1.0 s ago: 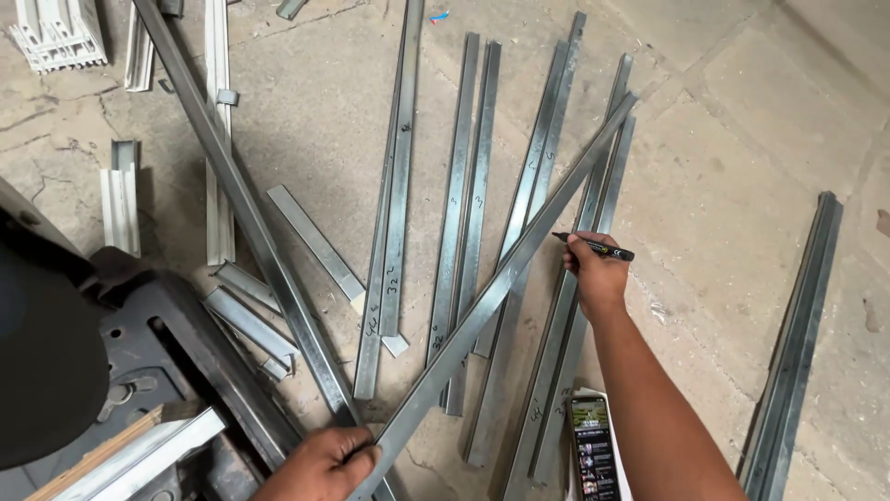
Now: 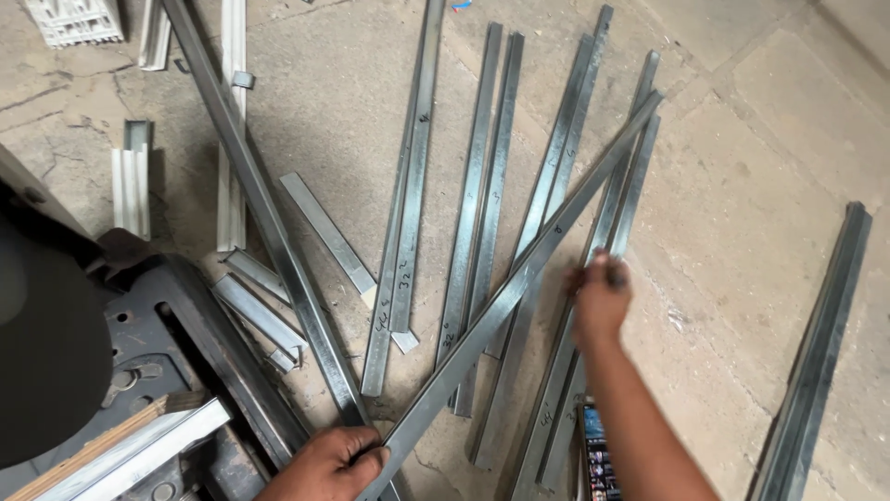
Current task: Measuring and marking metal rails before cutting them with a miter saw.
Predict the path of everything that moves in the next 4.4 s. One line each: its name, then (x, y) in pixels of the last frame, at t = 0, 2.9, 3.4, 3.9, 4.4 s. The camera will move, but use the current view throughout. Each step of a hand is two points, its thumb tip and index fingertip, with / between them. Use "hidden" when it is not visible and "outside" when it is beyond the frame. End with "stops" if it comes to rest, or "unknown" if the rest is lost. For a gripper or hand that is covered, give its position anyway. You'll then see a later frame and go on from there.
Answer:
black marker pen: (612, 274) (385, 487) outside (382, 418) (366, 356)
long galvanized steel rail: (515, 285) outside stops
long galvanized steel rail: (261, 216) (261, 216) (261, 216) (253, 278) (317, 214)
left hand: (383, 457)/(382, 461) (345, 486)/(335, 493) (338, 489)/outside (360, 459)/(357, 433) unknown
right hand: (593, 259)/(589, 258) outside outside (349, 418)/(373, 409) (322, 350)/(356, 337)

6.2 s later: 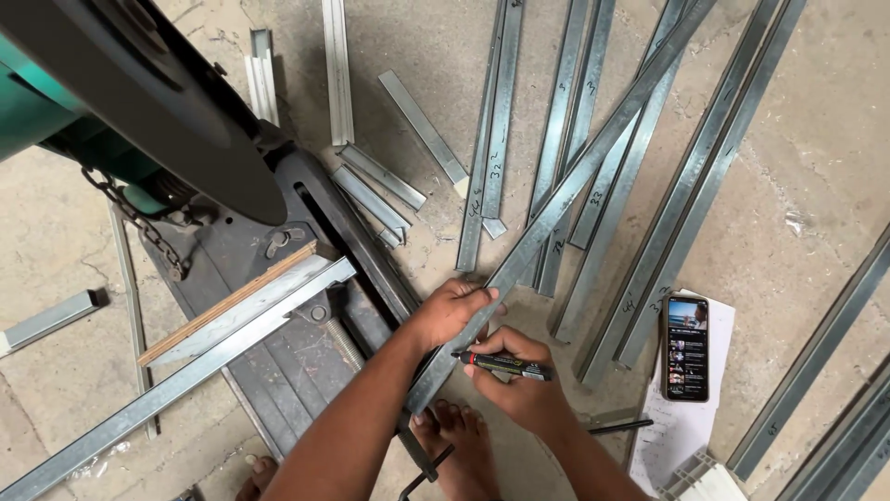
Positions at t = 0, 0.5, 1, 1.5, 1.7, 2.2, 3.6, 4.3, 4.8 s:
black marker pen: (503, 365) (507, 366) (515, 358) (517, 352) (558, 347) (615, 455) (702, 101) (708, 101) (570, 385)
long galvanized steel rail: (573, 188) (573, 185) (573, 187) (575, 195) (559, 199) (593, 189) hidden hidden (569, 177)
left hand: (495, 294)/(500, 313) (498, 295)/(504, 312) (499, 296)/(504, 313) (498, 298)/(503, 312) (494, 295)/(504, 311) (504, 278)/(510, 299) unknown
right hand: (470, 370)/(480, 358) (471, 369)/(482, 362) (481, 358)/(493, 352) (483, 354)/(494, 348) (513, 349)/(523, 345) (571, 438)/(578, 431) (685, 95)/(681, 99) (693, 94)/(688, 97) (557, 383)/(553, 365)

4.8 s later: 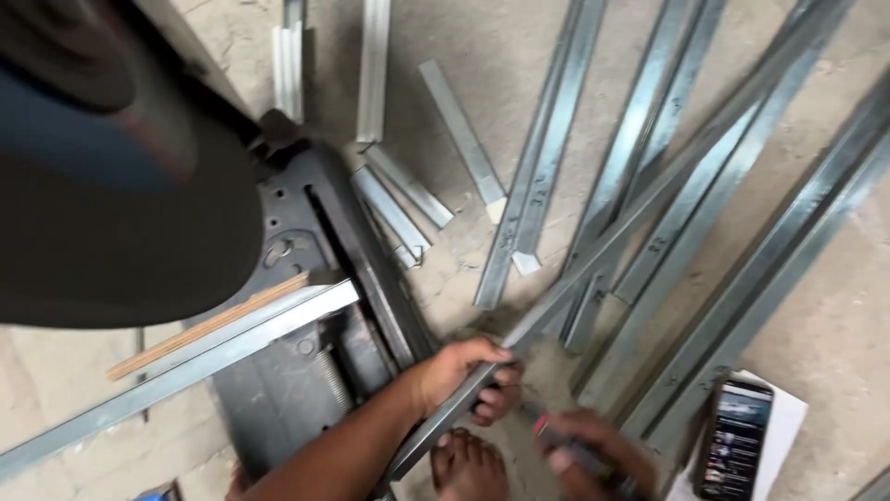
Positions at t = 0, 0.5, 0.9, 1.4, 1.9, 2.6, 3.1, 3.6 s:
black marker pen: (577, 452) (529, 473) (526, 466) (533, 466) (531, 459) (801, 136) (783, 126) (845, 189)
long galvanized steel rail: (619, 230) (605, 238) (603, 236) (600, 239) (595, 244) (633, 198) (629, 198) (626, 199)
left hand: (500, 353)/(494, 378) (516, 345)/(511, 386) (514, 337)/(516, 389) (512, 338)/(515, 389) (507, 341)/(514, 390) (477, 364)/(489, 381) unknown
right hand: (562, 446)/(561, 422) (494, 459)/(502, 445) (492, 451)/(498, 438) (501, 450)/(510, 442) (494, 438)/(505, 430) (781, 128)/(776, 118) (764, 119)/(759, 114) (845, 179)/(839, 176)

